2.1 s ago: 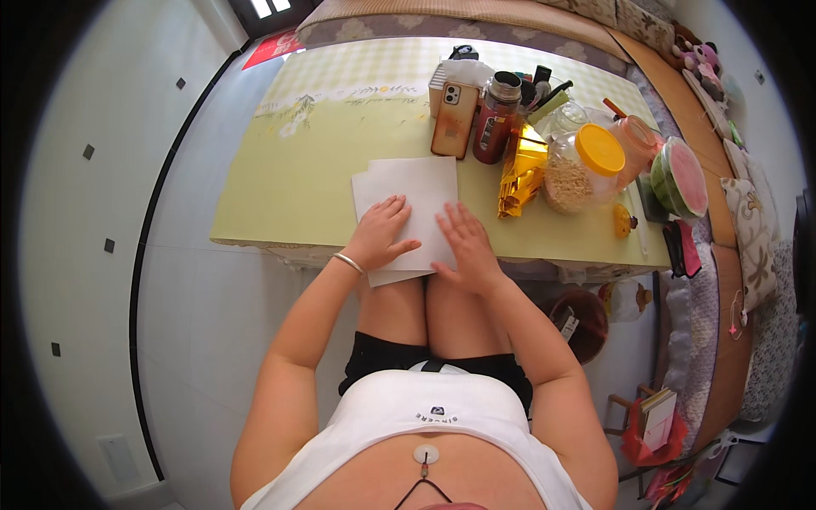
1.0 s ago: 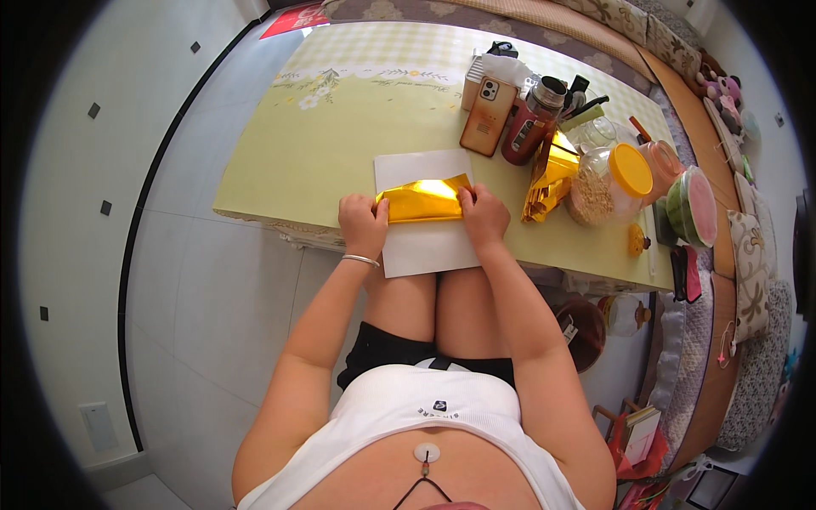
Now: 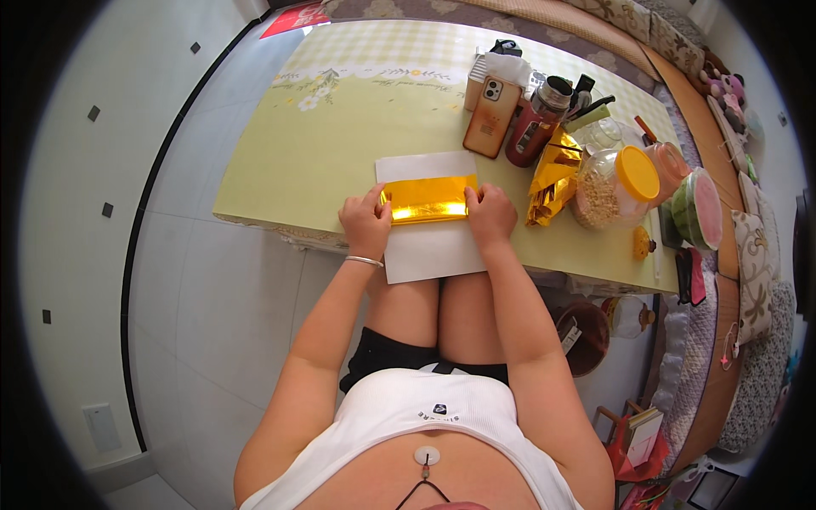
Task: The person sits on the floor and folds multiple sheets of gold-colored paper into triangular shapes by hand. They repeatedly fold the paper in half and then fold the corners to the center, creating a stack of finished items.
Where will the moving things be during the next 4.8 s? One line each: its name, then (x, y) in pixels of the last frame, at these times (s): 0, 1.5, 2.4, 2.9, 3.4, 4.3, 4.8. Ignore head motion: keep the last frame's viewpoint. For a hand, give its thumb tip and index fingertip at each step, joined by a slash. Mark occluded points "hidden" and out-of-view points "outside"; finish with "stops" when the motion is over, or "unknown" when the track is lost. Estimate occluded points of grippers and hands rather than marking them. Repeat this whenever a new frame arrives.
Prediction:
gold foil paper sheet: (428, 200) (426, 202) (433, 232) (436, 227) (434, 228) (434, 232) (443, 230)
left hand: (385, 206)/(384, 189) (384, 200)/(378, 184) (390, 224)/(381, 226) (393, 221)/(391, 214) (388, 222)/(388, 223) (389, 239)/(384, 235) (413, 245)/(439, 236)
right hand: (467, 191)/(479, 199) (464, 199)/(475, 175) (480, 216)/(483, 223) (481, 214)/(483, 222) (479, 215)/(482, 223) (479, 223)/(487, 228) (458, 235)/(463, 211)

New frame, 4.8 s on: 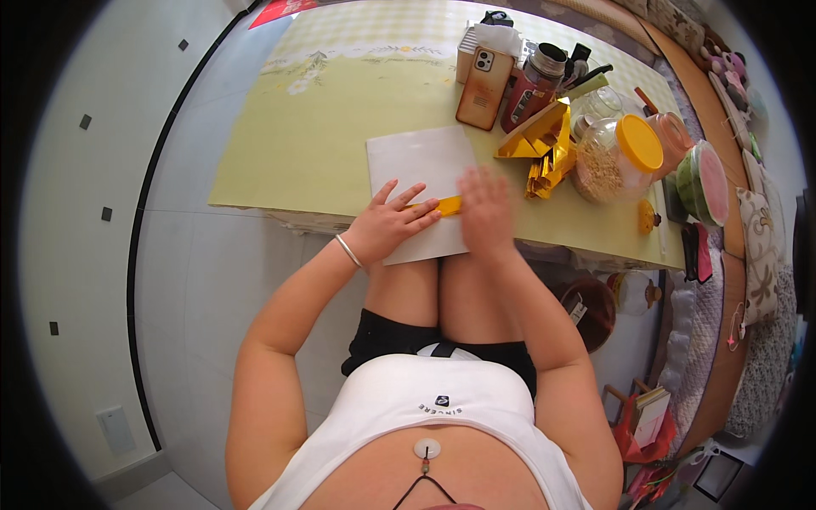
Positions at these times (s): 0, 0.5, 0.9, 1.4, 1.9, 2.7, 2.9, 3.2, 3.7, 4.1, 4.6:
gold foil paper sheet: (440, 207) (429, 211) (442, 209) (427, 203) (420, 198) (428, 191) (431, 191) (432, 188) (430, 194) (419, 186) (405, 180)
left hand: (409, 223)/(436, 213) (364, 236)/(386, 220) (431, 214)/(433, 212) (397, 185)/(415, 182) (401, 230)/(399, 222) (435, 232)/(430, 190) (440, 241)/(433, 192) (440, 240)/(438, 192) (406, 244)/(405, 193) (418, 220)/(416, 203) (423, 208)/(416, 213)
right hand: (455, 211)/(459, 186) (480, 219)/(476, 202) (475, 210)/(470, 200) (467, 232)/(468, 230) (441, 224)/(443, 219) (460, 185)/(470, 186) (466, 181)/(476, 186) (468, 182)/(478, 179) (466, 222)/(467, 191) (458, 214)/(458, 212) (440, 222)/(439, 192)

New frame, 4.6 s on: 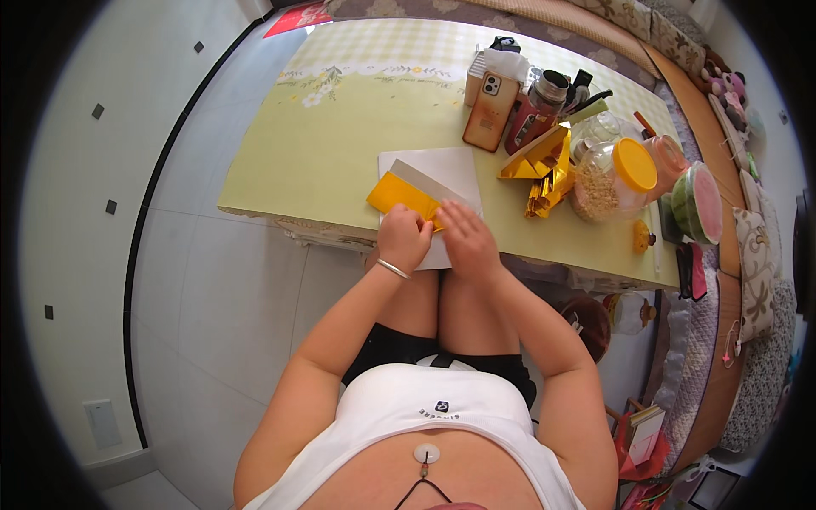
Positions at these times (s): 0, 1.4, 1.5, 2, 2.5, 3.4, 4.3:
gold foil paper sheet: (412, 195) (421, 215) (420, 216) (413, 221) (413, 223) (425, 222) (420, 223)
left hand: (427, 223)/(420, 228) (392, 236)/(399, 227) (400, 241)/(406, 233) (385, 228)/(377, 228) (378, 225)/(373, 220) (401, 215)/(391, 195) (394, 220)/(384, 204)
right hand: (443, 237)/(444, 208) (440, 242)/(441, 234) (429, 242)/(436, 234) (416, 238)/(423, 233) (419, 239)/(408, 218) (454, 204)/(436, 173) (446, 203)/(419, 174)

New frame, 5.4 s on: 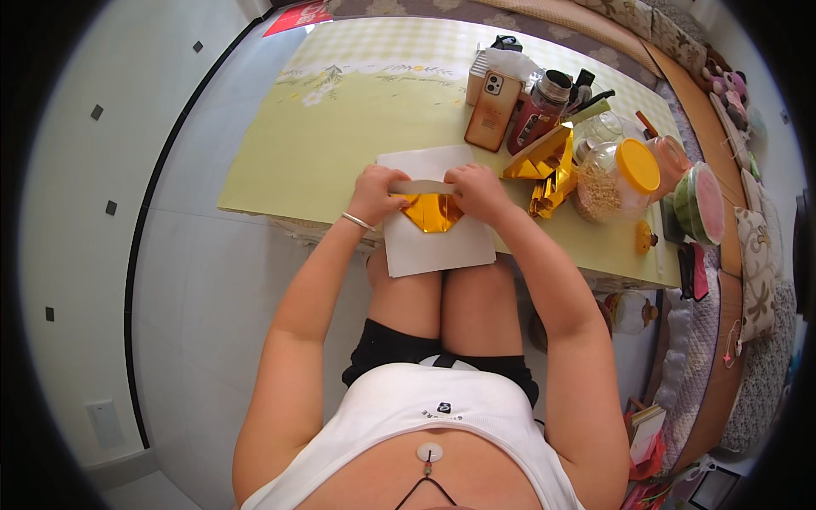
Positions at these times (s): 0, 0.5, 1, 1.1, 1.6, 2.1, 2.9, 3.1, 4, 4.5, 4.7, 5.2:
gold foil paper sheet: (430, 208) (428, 211) (431, 212) (436, 210) (436, 214) (433, 217) (442, 197) (453, 196) (502, 227) (471, 204) (462, 197) (481, 222)
folded gold paper piece: (539, 154) (539, 154) (539, 154) (539, 154) (539, 154) (539, 154) (539, 154) (539, 154) (539, 154) (537, 153) (532, 154) (528, 197)
left hand: (403, 203)/(404, 183) (397, 202)/(400, 202) (416, 238)/(416, 205) (419, 252)/(419, 211) (400, 229)/(406, 203) (395, 223)/(405, 202) (390, 199)/(386, 198) (395, 196)/(392, 195) (406, 217)/(405, 213) (398, 219)/(401, 215) (395, 216)/(399, 213) (421, 222)/(426, 217)
right hand: (458, 191)/(450, 188) (450, 212)/(441, 195) (443, 234)/(448, 197) (448, 237)/(454, 198) (462, 234)/(458, 200) (463, 220)/(456, 200) (470, 200)/(471, 200) (479, 202)/(479, 200) (498, 224)/(493, 222) (482, 185)/(502, 166) (490, 184)/(505, 171) (504, 231)/(507, 221)

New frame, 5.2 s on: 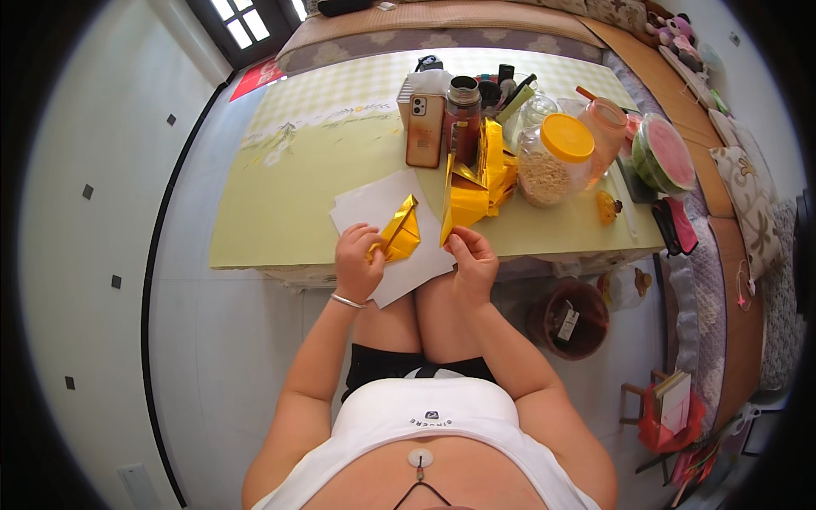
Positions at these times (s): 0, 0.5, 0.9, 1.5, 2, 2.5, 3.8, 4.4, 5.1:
gold foil paper sheet: (399, 232) (387, 234) (387, 234) (387, 234) (387, 234) (387, 234) (392, 237) (393, 232) (404, 195)
folded gold paper piece: (463, 200) (423, 208) (411, 220) (401, 241) (403, 244) (390, 228) (392, 227) (393, 221) (397, 188)
left hand: (377, 247)/(381, 241) (409, 242)/(405, 240) (399, 258)/(393, 248) (393, 241)/(393, 246) (393, 258)/(391, 254) (379, 230)/(378, 226) (379, 236)/(368, 232) (383, 233)/(376, 234) (380, 202)/(385, 190)
right hand: (452, 237)/(454, 227) (439, 250)/(442, 238) (429, 208)/(429, 204) (411, 212)/(411, 216) (420, 211)/(420, 212) (440, 214)/(438, 202) (401, 246)/(399, 219) (400, 245)/(399, 218) (416, 231)/(414, 208)

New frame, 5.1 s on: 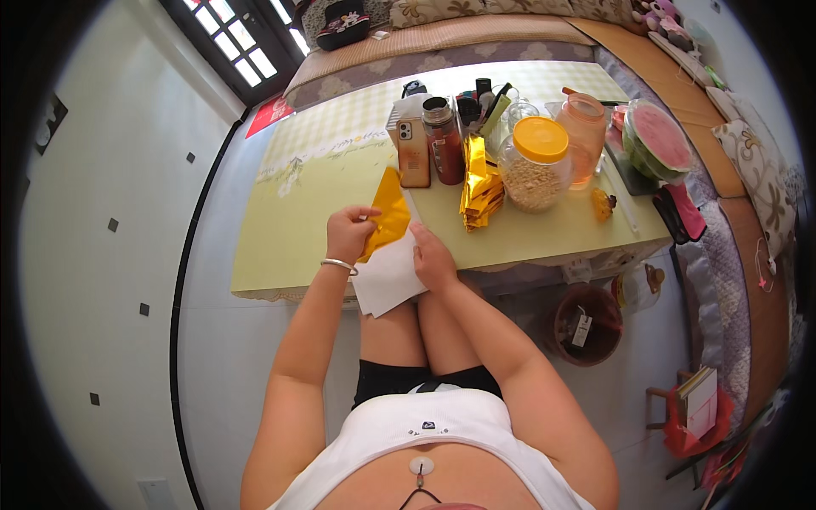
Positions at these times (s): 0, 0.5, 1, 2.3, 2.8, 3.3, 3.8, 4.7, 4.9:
gold foil paper sheet: (385, 214) (474, 154) (476, 168) (473, 180) stops
folded gold paper piece: (388, 209) (478, 154) (480, 168) (476, 180) stops
gold foil paper sheet: hidden hidden hidden (375, 236) (379, 246) (379, 244) (391, 240) stops
stack of white-backed paper sheets: (389, 265) (389, 265) (389, 265) (389, 265) (351, 249) (362, 277) stops
left hand: (375, 224)/(378, 213) (466, 162)/(470, 154) (465, 167)/(466, 163) (470, 177)/(466, 162) (403, 295)/(393, 273) (378, 284)/(377, 282) (363, 269)/(360, 268) (370, 257)/(375, 243) (385, 272)/(391, 250)
right hand: (413, 249)/(410, 227) (410, 256)/(405, 242) (408, 255)/(404, 240) (408, 255)/(406, 243) (418, 255)/(413, 248) (421, 275)/(412, 248) (427, 235)/(430, 233) (423, 228)/(433, 214) (401, 263)/(401, 232)

